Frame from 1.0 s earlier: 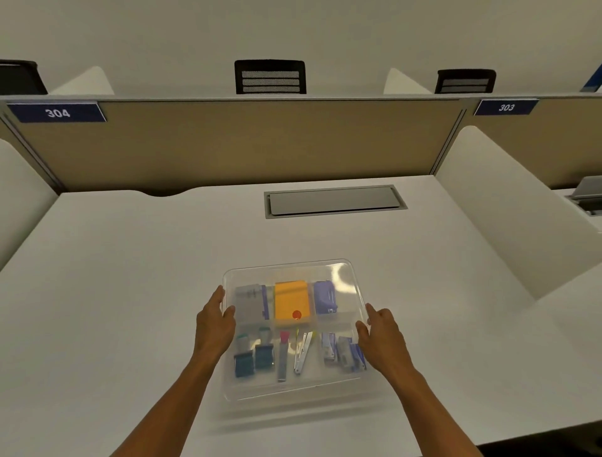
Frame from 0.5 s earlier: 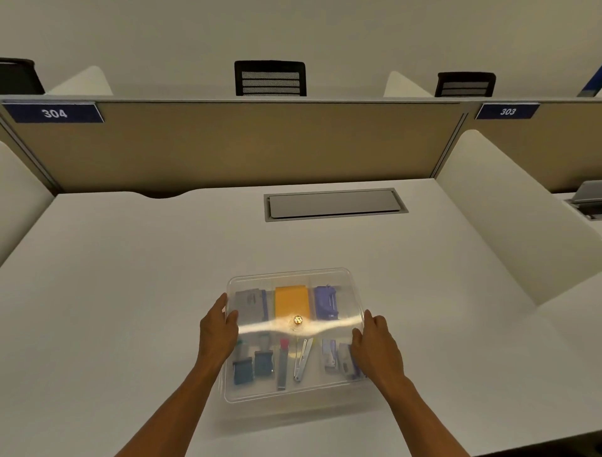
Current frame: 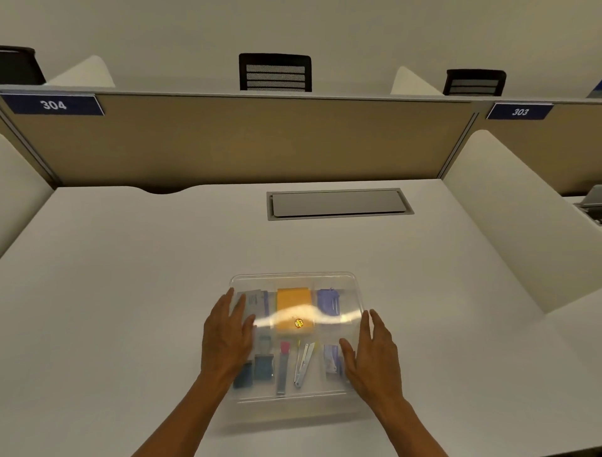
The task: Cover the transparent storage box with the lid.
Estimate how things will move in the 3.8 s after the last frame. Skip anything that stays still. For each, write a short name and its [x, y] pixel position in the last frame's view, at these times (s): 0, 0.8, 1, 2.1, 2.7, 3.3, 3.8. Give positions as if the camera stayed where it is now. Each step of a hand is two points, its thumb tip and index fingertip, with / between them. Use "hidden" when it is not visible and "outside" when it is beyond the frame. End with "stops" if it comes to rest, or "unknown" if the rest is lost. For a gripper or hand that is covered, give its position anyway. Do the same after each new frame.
transparent plastic lid: [296, 334] [292, 310] stops
left hand: [254, 314]/[239, 294] [276, 345]/[253, 311] [277, 338]/[255, 308] [278, 296]/[258, 266] [290, 300]/[274, 264] [283, 333]/[264, 293] [284, 311]/[265, 277]
right hand: [343, 338]/[365, 313] [324, 339]/[341, 307] [323, 334]/[338, 307] [308, 301]/[330, 267] [308, 307]/[320, 266] [316, 330]/[329, 288] [316, 310]/[327, 272]

